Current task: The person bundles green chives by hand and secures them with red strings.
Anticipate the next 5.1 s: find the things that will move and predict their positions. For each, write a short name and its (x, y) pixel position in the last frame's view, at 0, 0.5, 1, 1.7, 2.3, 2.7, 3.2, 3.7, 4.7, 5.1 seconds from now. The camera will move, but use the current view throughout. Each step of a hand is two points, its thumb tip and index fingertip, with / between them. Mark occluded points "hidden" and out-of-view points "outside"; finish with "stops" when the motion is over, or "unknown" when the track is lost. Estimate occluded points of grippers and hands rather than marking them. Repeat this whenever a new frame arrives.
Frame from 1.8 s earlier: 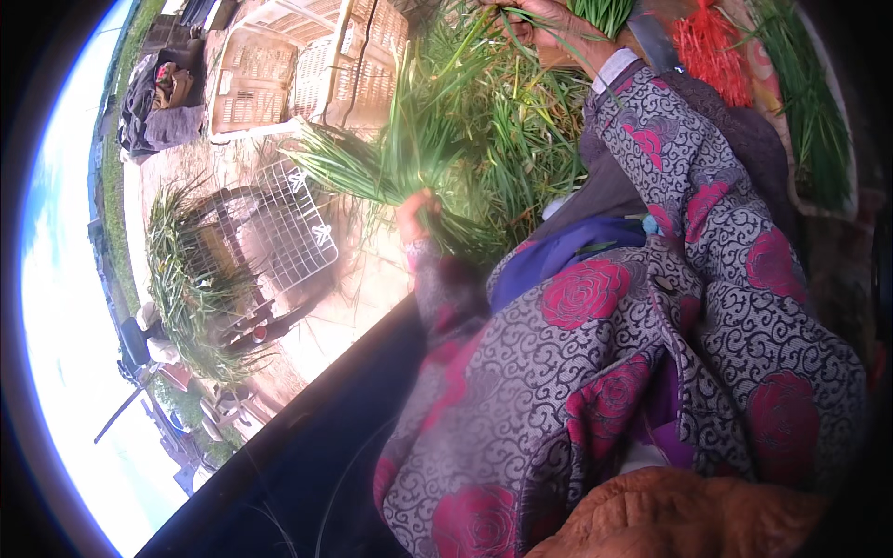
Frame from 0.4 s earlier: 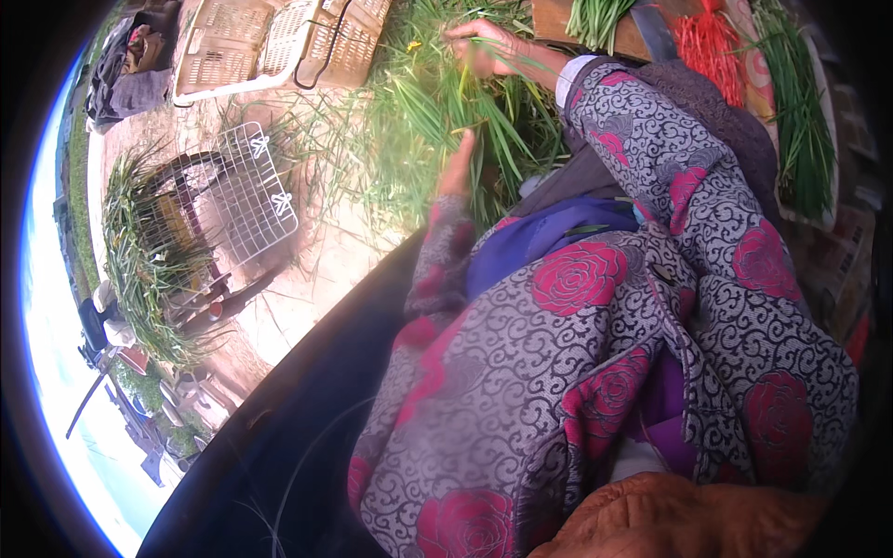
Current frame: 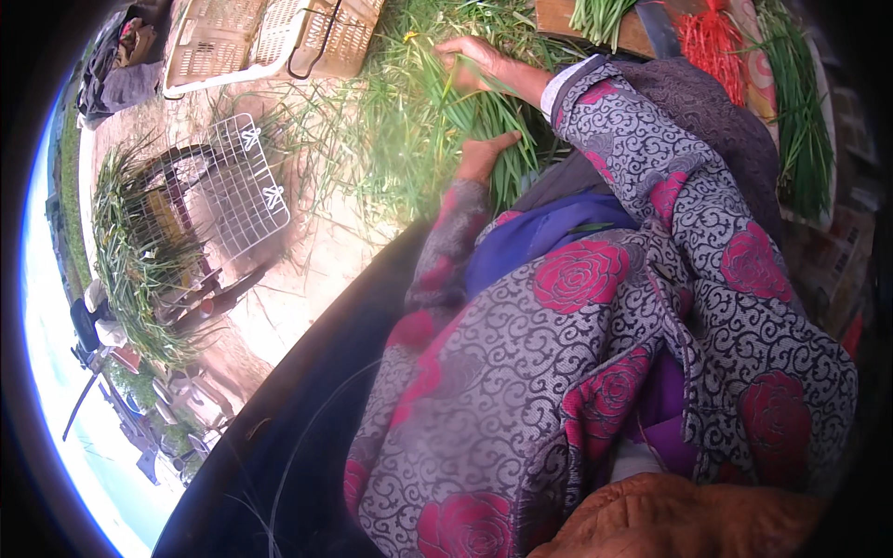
bunch of green chives: (453, 114) (456, 120) (440, 123) (391, 122) (340, 125) (364, 105) (310, 109) (362, 111) (332, 116) (338, 105)
left hand: (510, 131)/(508, 131) (473, 149)/(478, 148) (457, 154)/(458, 152) (406, 153)/(413, 155) (347, 154)/(359, 166) (343, 163)/(358, 174) (330, 169)/(345, 178) (337, 162)/(351, 169) (316, 158)/(332, 162) (312, 149)/(328, 151)
right hand: (437, 45)/(436, 56) outside (446, 34)/(450, 38) (466, 80)/(453, 54) (467, 66)/(468, 36) (426, 60)/(429, 60) (448, 15)/outside (425, 32)/(421, 40) (472, 49)/(480, 46) (466, 68)/(469, 67)

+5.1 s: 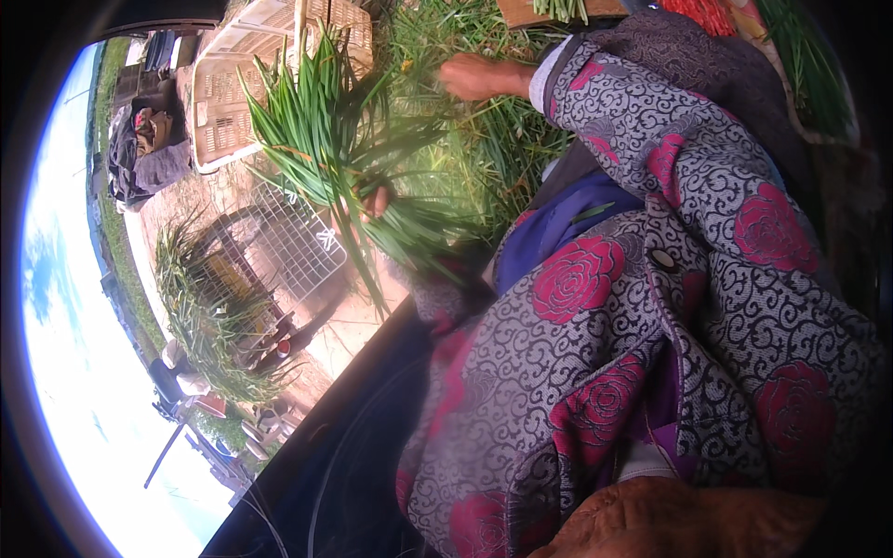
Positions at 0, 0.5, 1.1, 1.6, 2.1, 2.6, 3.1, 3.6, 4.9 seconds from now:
bunch of green chives: (340, 160) (324, 172) (333, 161) (345, 155) (430, 83) (427, 88) (414, 120) (411, 138) (408, 139)
left hand: (331, 204)/(345, 203) (328, 204)/(340, 203) (328, 197)/(337, 198) (351, 171)/(360, 169) (452, 136)/(411, 121) (465, 113)/(430, 106) (448, 155)/(446, 140) (437, 174)/(444, 161) (443, 168)/(434, 162)
right hand: (454, 85)/(457, 83) (422, 120)/(434, 120) (508, 93)/(505, 86) (424, 74)/(415, 96) (430, 65)/(408, 89) (443, 73)/(431, 94) (423, 44)/(440, 35) (410, 58)/(420, 56) (464, 46)/(476, 47)

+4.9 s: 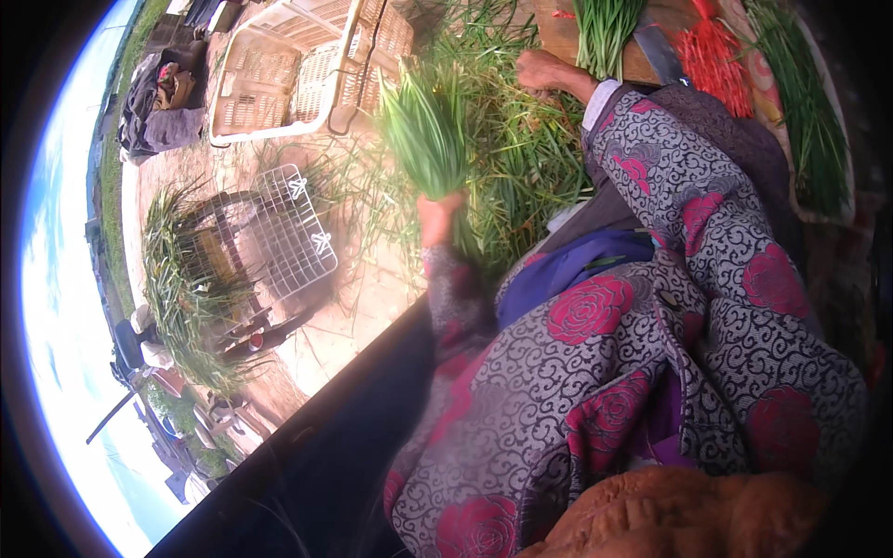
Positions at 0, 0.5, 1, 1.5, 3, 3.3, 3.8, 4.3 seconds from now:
bunch of green chives: (435, 156) (456, 123) (467, 131) (464, 141) (480, 135) (484, 140) (505, 135) (507, 131)
left hand: (462, 192)/(455, 185) (485, 159)/(465, 145) (489, 174)/(485, 164) (491, 185)/(479, 159) (504, 192)/(498, 170) (504, 192)/(498, 169) (516, 196)/(515, 171) (515, 183)/(512, 163)
right hand: (508, 80)/(518, 84) (460, 104)/(451, 109) (490, 43)/(499, 16) (455, 63)/(469, 61) (464, 59)/(475, 58) (464, 8)/(472, 7) (451, 71)/(444, 57) (475, 16)/(469, 10)

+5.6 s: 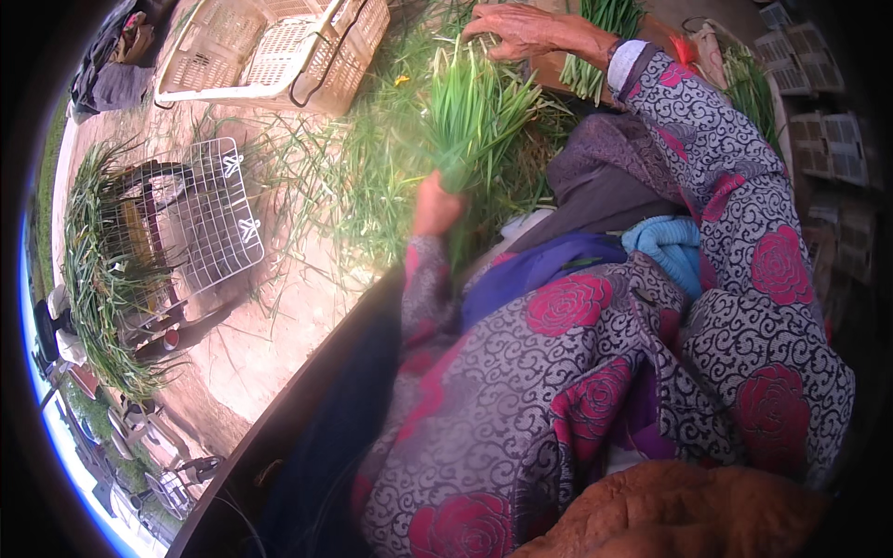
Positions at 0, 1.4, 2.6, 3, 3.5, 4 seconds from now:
bunch of green chives: (467, 134) (442, 146) (428, 159) (425, 166) (426, 161) (401, 166)
left hand: (460, 185)/(465, 168) (443, 186)/(446, 168) (437, 206)/(433, 204) (440, 217)/(435, 201) (430, 214)/(431, 216) (426, 208)/(421, 200)
right hand: (487, 47)/(473, 30) (478, 99)/(463, 86) (454, 55)/(455, 51) (445, 115)/(450, 102) (464, 32)/(469, 28) (431, 84)/(442, 84)

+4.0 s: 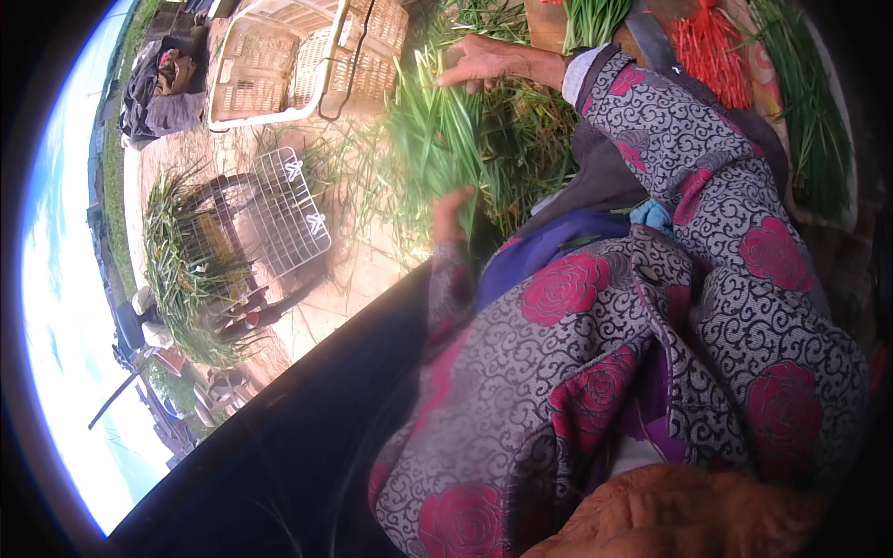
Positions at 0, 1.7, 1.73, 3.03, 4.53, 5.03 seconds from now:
left hand: (467, 188)/(464, 180) (461, 200)/(466, 197) (460, 199)/(467, 196) (453, 192)/(442, 176) (453, 193)/(456, 186) (458, 195)/(456, 182)
right hand: (447, 73)/(461, 70) (453, 60)/(459, 55) (452, 58)/(459, 54) (446, 57)/(429, 39) (454, 42)/(451, 36) (488, 82)/(474, 74)

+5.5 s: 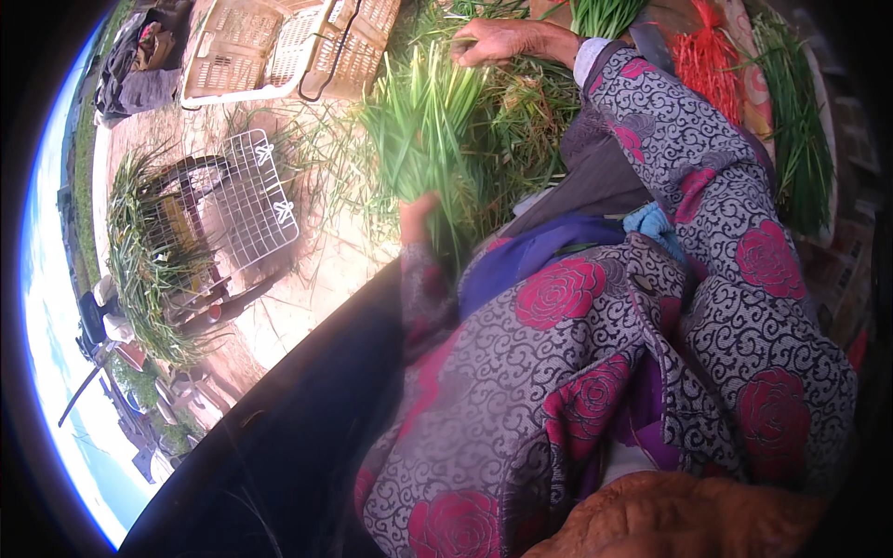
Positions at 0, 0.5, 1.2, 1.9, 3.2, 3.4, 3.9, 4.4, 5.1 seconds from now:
bunch of green chives: (424, 151) (410, 158) (416, 158) (408, 141) (404, 145) (404, 146) (414, 142) (405, 155) (422, 148)
left hand: (436, 193)/(434, 178) (421, 193)/(432, 194) (428, 192)/(437, 190) (428, 162)/(441, 149) (412, 170)/(422, 164) (419, 175)/(430, 160) (422, 175)/(435, 165) (413, 180)/(422, 182) (432, 182)/(439, 170)
right hand: (459, 63)/(465, 66) (467, 34)/(472, 24) outside (446, 105)/(455, 108) (433, 70)/(441, 70) (416, 108)/(429, 121) (445, 54)/(450, 54) (456, 95)/(448, 96) (483, 13)/(486, 6)

